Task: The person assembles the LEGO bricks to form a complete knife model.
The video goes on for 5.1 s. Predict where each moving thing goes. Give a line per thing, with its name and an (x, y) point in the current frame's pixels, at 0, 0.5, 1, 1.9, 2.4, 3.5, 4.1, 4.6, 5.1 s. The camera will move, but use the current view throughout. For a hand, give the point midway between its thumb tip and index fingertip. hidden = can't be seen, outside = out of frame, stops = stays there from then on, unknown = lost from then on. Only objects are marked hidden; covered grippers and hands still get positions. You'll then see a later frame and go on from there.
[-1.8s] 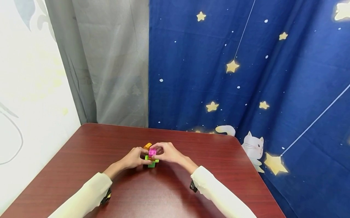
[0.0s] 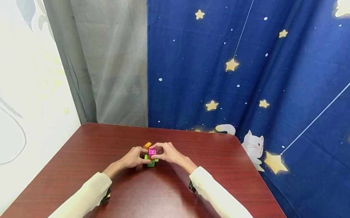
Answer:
right hand: (147, 154) (147, 154) (147, 155) (145, 154) (145, 154) (145, 155) (145, 155) (147, 153) (157, 147)

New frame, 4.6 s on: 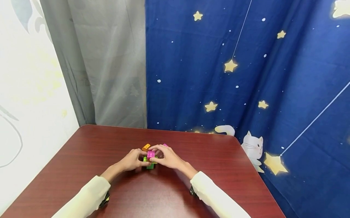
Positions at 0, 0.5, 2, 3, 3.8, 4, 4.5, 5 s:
pink square LEGO brick: (165, 145) (165, 145) (165, 147) (167, 151) (165, 150) (163, 150) (160, 149) (158, 149)
right hand: (146, 156) (156, 149) (160, 148) (162, 152) (160, 151) (158, 151) (155, 150) (152, 150)

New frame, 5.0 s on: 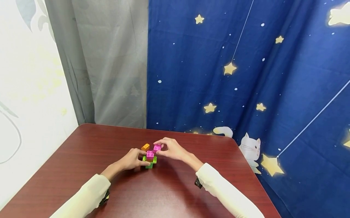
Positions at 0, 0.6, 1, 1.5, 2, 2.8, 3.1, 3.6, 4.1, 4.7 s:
pink square LEGO brick: (157, 148) (151, 150) stops
right hand: (151, 149) (147, 151) stops

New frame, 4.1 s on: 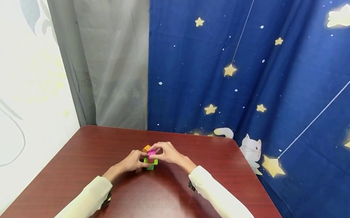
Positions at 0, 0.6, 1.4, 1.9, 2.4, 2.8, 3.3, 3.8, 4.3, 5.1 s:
orange-yellow curved LEGO brick: (147, 148) (147, 148) (147, 148) (147, 148) (147, 148) (147, 148) (148, 147) (156, 148) (161, 151) (166, 156)
right hand: (145, 155) (146, 154) (148, 146) (148, 144) (148, 146) (144, 148) (145, 148) (153, 148) (158, 151) (164, 156)

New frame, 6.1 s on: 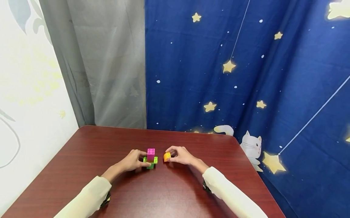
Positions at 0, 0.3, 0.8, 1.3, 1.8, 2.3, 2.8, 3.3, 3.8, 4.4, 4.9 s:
orange-yellow curved LEGO brick: (167, 157) (167, 152) (166, 145) (161, 142) (155, 145) (152, 148) stops
right hand: (163, 157) (164, 153) (162, 145) (157, 143) (152, 145) (148, 149) (148, 149) (148, 149) (146, 150) stops

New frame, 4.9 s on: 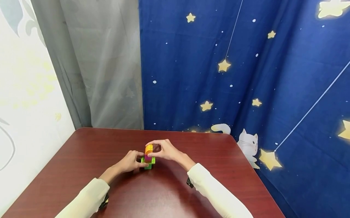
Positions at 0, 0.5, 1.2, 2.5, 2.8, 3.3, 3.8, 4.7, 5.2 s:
pink square LEGO brick: (148, 158) (148, 158) (148, 158) (148, 159) (148, 159) (149, 158) (158, 157) (164, 161) (164, 163)
pink square LEGO brick: (148, 155) (148, 155) (148, 155) (148, 156) (148, 156) (150, 155) (158, 153) (164, 157) (164, 159)
orange-yellow curved LEGO brick: (149, 149) (149, 149) (149, 149) (149, 149) (149, 150) (151, 147) (160, 147) (165, 152) (165, 155)
green cross-shaped LEGO knife handle: (148, 163) (148, 163) (148, 163) (148, 163) (148, 164) (149, 164) (157, 167) (164, 172) (164, 174)
left hand: (145, 163) (145, 163) (146, 163) (145, 163) (145, 162) (147, 161) (153, 156) (159, 161) (159, 164)
right hand: (144, 152) (143, 150) (143, 151) (143, 152) (143, 152) (148, 149) (157, 148) (164, 156) (163, 160)

